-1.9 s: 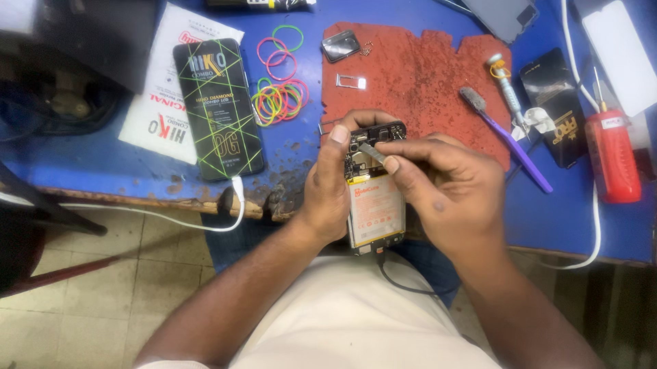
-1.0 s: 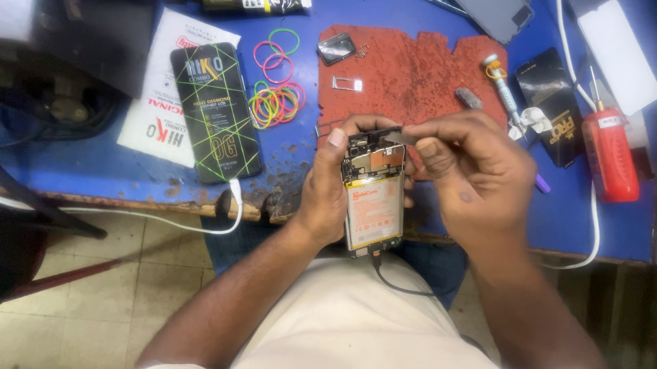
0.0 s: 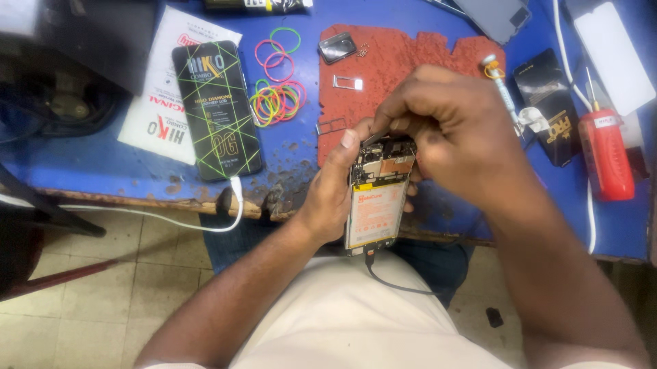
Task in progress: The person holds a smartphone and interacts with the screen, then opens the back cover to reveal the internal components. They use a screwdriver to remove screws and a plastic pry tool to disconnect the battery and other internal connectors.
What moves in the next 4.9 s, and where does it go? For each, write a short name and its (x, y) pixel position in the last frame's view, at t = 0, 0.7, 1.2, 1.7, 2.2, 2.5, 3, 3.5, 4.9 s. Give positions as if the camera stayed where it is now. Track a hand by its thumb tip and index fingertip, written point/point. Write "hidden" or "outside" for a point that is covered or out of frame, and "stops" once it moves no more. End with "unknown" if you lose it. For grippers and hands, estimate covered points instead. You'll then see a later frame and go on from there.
opened smartphone with exposed circuit board: (379, 196) (377, 196) (372, 185) (367, 183) (371, 189) (369, 189) (373, 190) (368, 188) (374, 192)
flat metal pry blade: (376, 137) (375, 137) (376, 147) (364, 153) (365, 153) (365, 154) (371, 159) (362, 154) (372, 159)
left hand: (346, 131)/(397, 130) (349, 136)/(395, 129) (336, 122)/(391, 115) (333, 125)/(389, 116) (334, 128)/(385, 120) (335, 130)/(386, 120) (333, 131)/(387, 122) (334, 132)/(388, 125) (342, 138)/(393, 127)
right hand: (418, 120)/(384, 119) (412, 117)/(389, 116) (388, 155)/(389, 138) (365, 176)/(370, 154) (375, 166)/(376, 149) (371, 171)/(371, 154) (385, 170)/(381, 152) (376, 181)/(371, 161) (392, 165)/(390, 152)

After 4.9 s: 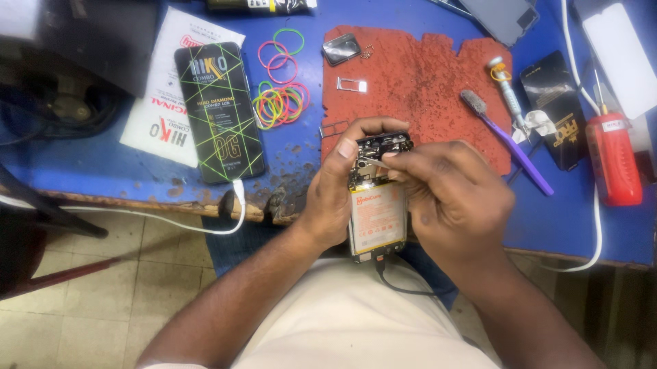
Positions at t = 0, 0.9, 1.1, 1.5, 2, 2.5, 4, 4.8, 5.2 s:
opened smartphone with exposed circuit board: (378, 196) (362, 175) (380, 171) (405, 190) (398, 197) (411, 200) (387, 254) (359, 274) (358, 275)
flat metal pry blade: (376, 161) (449, 147) stops
left hand: (347, 141)/(398, 130) (320, 133)/(360, 91) (404, 180)/(366, 96) (438, 251)/(376, 124) (424, 246)/(360, 129) (423, 243)/(384, 141) (407, 287)/(363, 214) (379, 300)/(337, 236) (373, 305)/(339, 235)
right hand: (397, 168)/(395, 156) (355, 254)/(393, 192) (375, 249)/(396, 184) (403, 270)/(410, 171) (457, 229)/(451, 182) (469, 193)/(462, 164) (427, 257)/(420, 208) (365, 84)/(363, 76) (368, 84)/(360, 72)

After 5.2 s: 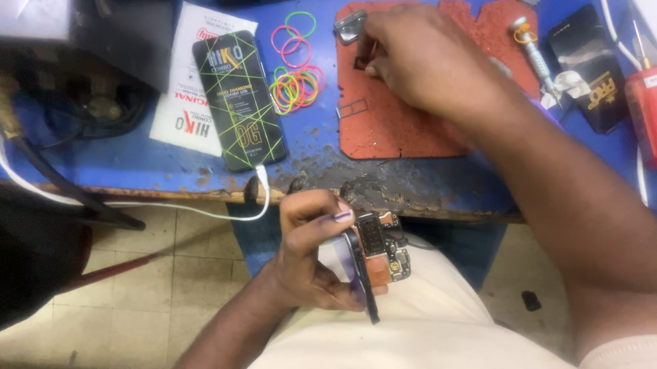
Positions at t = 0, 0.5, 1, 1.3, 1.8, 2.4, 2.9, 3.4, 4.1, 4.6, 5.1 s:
opened smartphone with exposed circuit board: (364, 261) (373, 258) (378, 258) (378, 257) (379, 254) (379, 256) (379, 256) (378, 257) (377, 253) (377, 253) (374, 230)
SIM tray with white card: (362, 64) (378, 124) (368, 188) (370, 188) (371, 191) (370, 202) (370, 210) (371, 211) hidden hidden hidden
left hand: (384, 292)/(341, 220) (389, 293)/(352, 208) (393, 297)/(362, 210) (392, 283)/(364, 210) (392, 265)/(363, 206) (396, 265)/(363, 206) (395, 277)/(362, 208) (397, 295)/(360, 210) (398, 277)/(357, 203) (397, 275)/(356, 203) (392, 249)/(351, 180)
right hand: (374, 63)/(365, 50) (390, 139)/(380, 100) (385, 205)/(371, 169) (387, 205)/(373, 172) (384, 203)/(376, 180) (390, 207)/(382, 195) (398, 213)/(383, 200) (401, 212)/(382, 201) (396, 216)/(376, 197) (395, 217)/(375, 196) (408, 242)/(399, 213)

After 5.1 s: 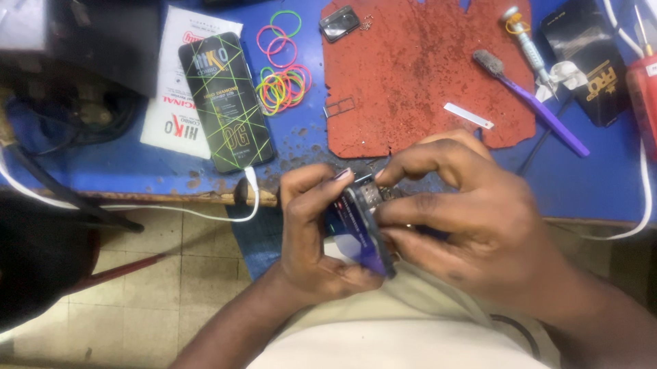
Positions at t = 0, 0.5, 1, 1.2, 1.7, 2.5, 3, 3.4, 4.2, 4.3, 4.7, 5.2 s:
opened smartphone with exposed circuit board: (363, 228) (373, 201) (368, 196) (366, 195) (355, 186) (344, 180) (346, 180) (347, 180) (366, 212) (366, 212) (380, 220) (380, 218)
left hand: (384, 247)/(338, 178) (394, 236)/(345, 145) (389, 234)/(339, 142) (389, 234)/(340, 141) (388, 226)/(335, 143) (382, 218)/(328, 134) (387, 218)/(320, 134) (386, 220)/(314, 135) (387, 228)/(334, 158) (391, 230)/(334, 161) (397, 238)/(345, 197) (398, 235)/(342, 192)
right hand: (398, 239)/(387, 210) (390, 213)/(386, 179) (378, 208)/(379, 175) (372, 209)/(377, 171) (390, 198)/(378, 171) (399, 227)/(391, 197) (402, 210)/(403, 195) (420, 201)/(431, 187) (437, 201)/(433, 188) (436, 202)/(433, 186) (435, 202)/(433, 191) (438, 203)/(432, 192)

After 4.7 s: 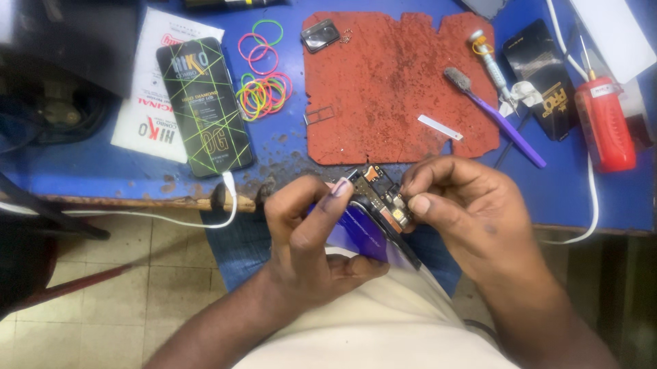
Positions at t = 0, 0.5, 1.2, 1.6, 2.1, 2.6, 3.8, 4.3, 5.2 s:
opened smartphone with exposed circuit board: (368, 218) (368, 217) (369, 220) (373, 231) (382, 240) (368, 222) (357, 217) stops
left hand: (384, 236)/(338, 194) (385, 233)/(335, 190) (386, 239)/(339, 194) (390, 249)/(344, 203) (395, 256)/(365, 220) (389, 244)/(332, 187) (376, 237)/(327, 171) (379, 238)/(333, 166) (377, 235)/(335, 170)
right hand: (418, 201)/(416, 191) (421, 203)/(415, 192) (417, 209)/(413, 194) (423, 212)/(443, 192) (418, 216)/(434, 189) (425, 210)/(443, 185) (431, 197)/(428, 184) (425, 194)/(421, 181) (417, 206)/(407, 194)

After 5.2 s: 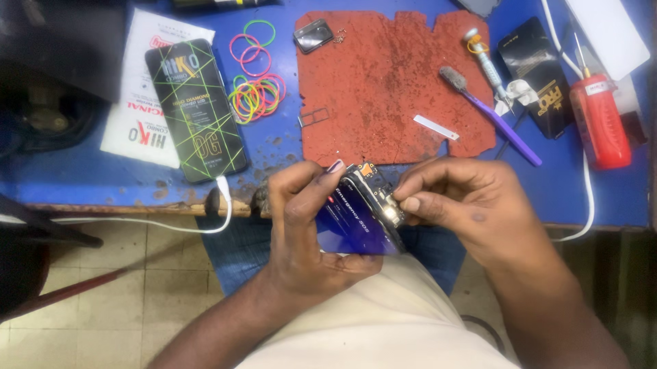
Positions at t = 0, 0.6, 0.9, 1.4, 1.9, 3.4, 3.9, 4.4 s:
opened smartphone with exposed circuit board: (357, 213) (367, 224) (372, 230) (368, 225) (368, 227) (365, 199) (355, 188) (379, 197)
left hand: (375, 233)/(331, 169) (385, 242)/(339, 192) (384, 241)/(347, 200) (383, 238)/(338, 195) (382, 238)/(338, 196) (380, 217)/(326, 149) (377, 226)/(302, 159) (343, 206)/(310, 154)
right hand: (414, 203)/(403, 191) (412, 211)/(415, 187) (417, 213)/(423, 189) (418, 210)/(429, 186) (423, 207)/(438, 185) (438, 187)/(424, 150) (407, 246)/(395, 194) (389, 204)/(393, 175)

